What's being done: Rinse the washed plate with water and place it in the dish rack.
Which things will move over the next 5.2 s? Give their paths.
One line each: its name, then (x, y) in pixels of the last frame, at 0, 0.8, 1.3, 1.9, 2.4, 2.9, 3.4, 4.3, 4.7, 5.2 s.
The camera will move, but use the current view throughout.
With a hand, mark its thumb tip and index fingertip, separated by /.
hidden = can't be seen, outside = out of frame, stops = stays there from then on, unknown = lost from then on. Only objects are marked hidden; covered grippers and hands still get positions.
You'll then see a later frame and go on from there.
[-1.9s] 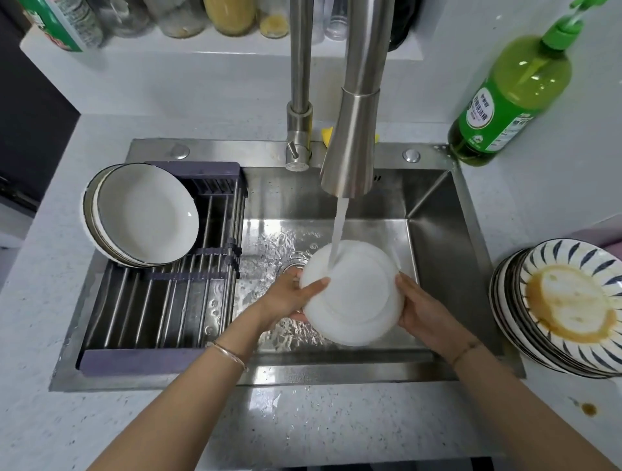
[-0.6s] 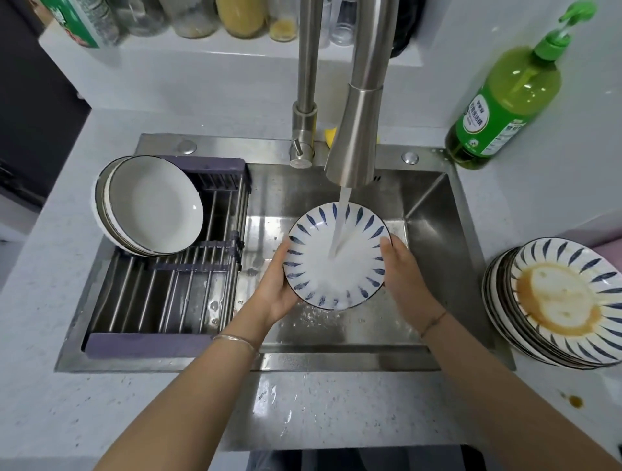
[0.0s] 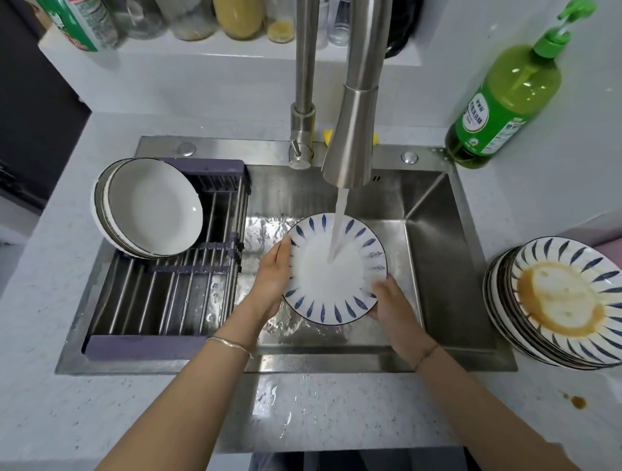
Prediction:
white plate with blue petal rim: (333, 269) (333, 268) (324, 292) (322, 289) (309, 261) (236, 202) (183, 208) (174, 211) (164, 208) (164, 208)
left hand: (290, 235)/(303, 236) (299, 227)/(317, 248) (295, 252)/(293, 256) (300, 257)/(289, 259) (262, 237)/(285, 255) (144, 197)/(129, 172) (152, 233)/(86, 187) (144, 222)/(97, 186) (311, 252)/(306, 254) (518, 291)/(494, 261)
right hand: (372, 279)/(364, 265) (345, 279)/(345, 286) (360, 261)/(347, 264) (368, 273)/(353, 274) (326, 229)/(312, 231) (197, 158)/(210, 163) (130, 167)/(133, 169) (157, 191)/(165, 194) (365, 278)/(359, 278) (615, 333)/(603, 338)

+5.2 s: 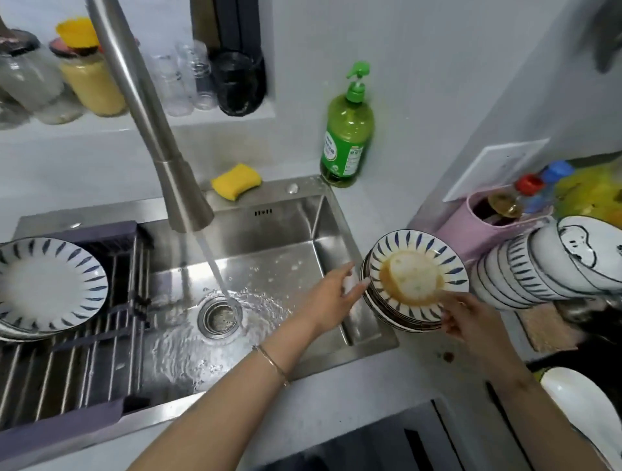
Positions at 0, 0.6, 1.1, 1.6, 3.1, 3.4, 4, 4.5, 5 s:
white plate with blue petal rim: (418, 275) (420, 274) (366, 260) (223, 292) (250, 295) (236, 290) (234, 314) (243, 313) (238, 305)
left hand: (368, 280)/(356, 260) (397, 270)/(375, 247) (322, 261)/(317, 252) (168, 299)/(185, 292) (224, 297)/(224, 299) (198, 284)/(213, 295) (201, 297)/(209, 307) (220, 300)/(206, 300) (208, 297)/(201, 298)
right hand: (437, 294)/(435, 300) (462, 289)/(464, 274) (415, 261)/(414, 241) (263, 280)/(255, 277) (269, 302)/(273, 270) (248, 318)/(241, 311) (256, 290)/(248, 294) (273, 287)/(263, 287) (257, 277)/(253, 270)

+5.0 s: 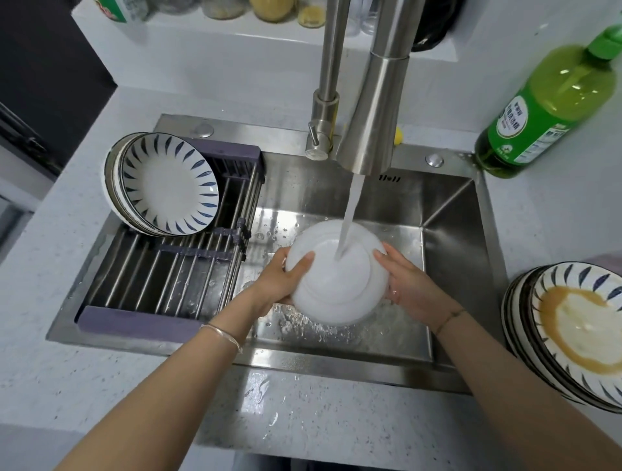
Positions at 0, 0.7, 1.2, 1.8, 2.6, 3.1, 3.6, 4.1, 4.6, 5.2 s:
white plate with blue petal rim: (337, 272) (344, 261) (345, 258) (343, 272) (345, 264) (332, 259) (324, 268) (279, 220) (205, 186) (196, 194)
left hand: (314, 252)/(300, 250) (328, 251)/(340, 260) (314, 236)/(326, 244) (318, 259)/(316, 243) (307, 240)/(322, 256) (309, 231)/(304, 239) (292, 237)/(288, 241) (232, 197)/(246, 206) (137, 193)/(88, 139) (157, 211)/(97, 150)
right hand: (373, 250)/(366, 240) (337, 288)/(329, 262) (392, 245)/(377, 246) (385, 282)/(373, 278) (355, 296)/(346, 286) (371, 241)/(355, 240) (370, 250)/(352, 243) (268, 178)/(263, 179) (158, 138)/(177, 151) (122, 158)/(133, 162)

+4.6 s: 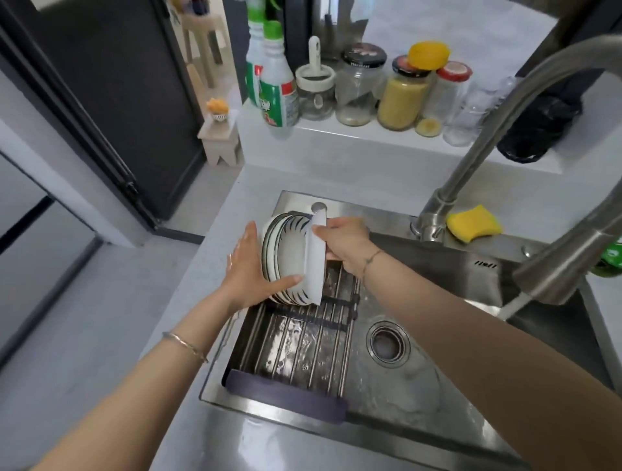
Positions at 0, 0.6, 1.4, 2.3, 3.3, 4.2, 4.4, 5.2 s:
white plate with blue petal rim: (315, 256) (304, 262) (289, 254) stops
white plate with blue petal rim: outside outside outside outside (512, 357) (460, 351) (454, 344) (460, 346)
left hand: (302, 277)/(252, 222) (296, 286)/(252, 229) (452, 321)/(443, 321) outside (470, 324)/(476, 326) (415, 321)/(427, 332) (424, 307)/(429, 300) (438, 324)/(433, 313)
right hand: (313, 228)/(320, 236) (274, 238)/(282, 242) (497, 351)/(485, 350) outside (572, 366)/(565, 355) (507, 360)/(492, 351) (494, 362)/(483, 351) (509, 371)/(504, 356)

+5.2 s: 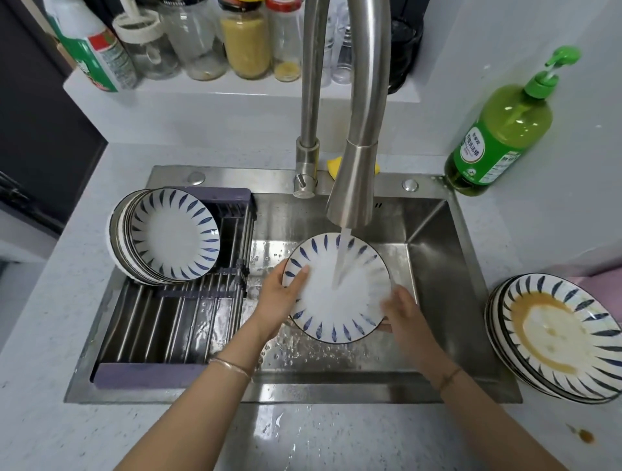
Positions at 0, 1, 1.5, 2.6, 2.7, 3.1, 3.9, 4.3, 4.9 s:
white plate with blue petal rim: (336, 287) (321, 308) (340, 305) (334, 282) (337, 279) (339, 290) (335, 277) (338, 283) (315, 299)
left hand: (310, 272)/(306, 262) (301, 280)/(290, 284) (318, 289)/(308, 281) (325, 267)/(334, 278) (315, 275)/(328, 274) (298, 262)/(319, 267) (291, 267)/(304, 269) (297, 267)/(311, 281) (292, 273)/(284, 275)
right hand: (379, 300)/(376, 287) (355, 285)/(341, 285) (381, 282)/(371, 274) (325, 303)/(321, 292) (323, 312)/(316, 303) (385, 270)/(369, 274) (363, 297)/(382, 257) (349, 314)/(348, 308) (355, 280)/(338, 279)

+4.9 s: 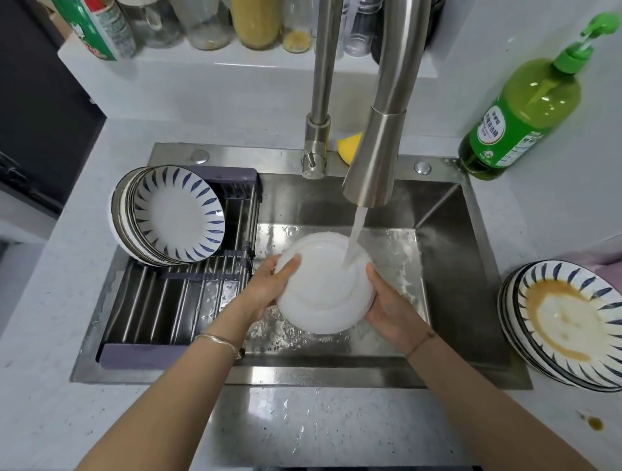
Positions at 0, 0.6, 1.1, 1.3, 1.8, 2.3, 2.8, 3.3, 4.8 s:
white plate with blue petal rim: (324, 283) (320, 281) (232, 223) (207, 211) (186, 214) stops
white plate with blue petal rim: (572, 322) (572, 322) (572, 322) (572, 322) (572, 322) (572, 322) (572, 322) (572, 322) (413, 278)
left hand: (300, 256)/(291, 258) (288, 253)/(287, 260) (171, 222)/(170, 206) (148, 219)/(110, 177) (176, 248)/(118, 185) (175, 250)/(111, 187) (282, 255)/(275, 258) (506, 305)/(471, 319) (356, 252)/(379, 262)
right hand: (366, 264)/(347, 263) (356, 263)/(343, 259) (223, 187)/(224, 193) (185, 177)/(191, 187) (135, 184)/(150, 186) (130, 197)/(141, 198) (352, 274)/(350, 272) (619, 352)/outside (468, 287)/(456, 270)

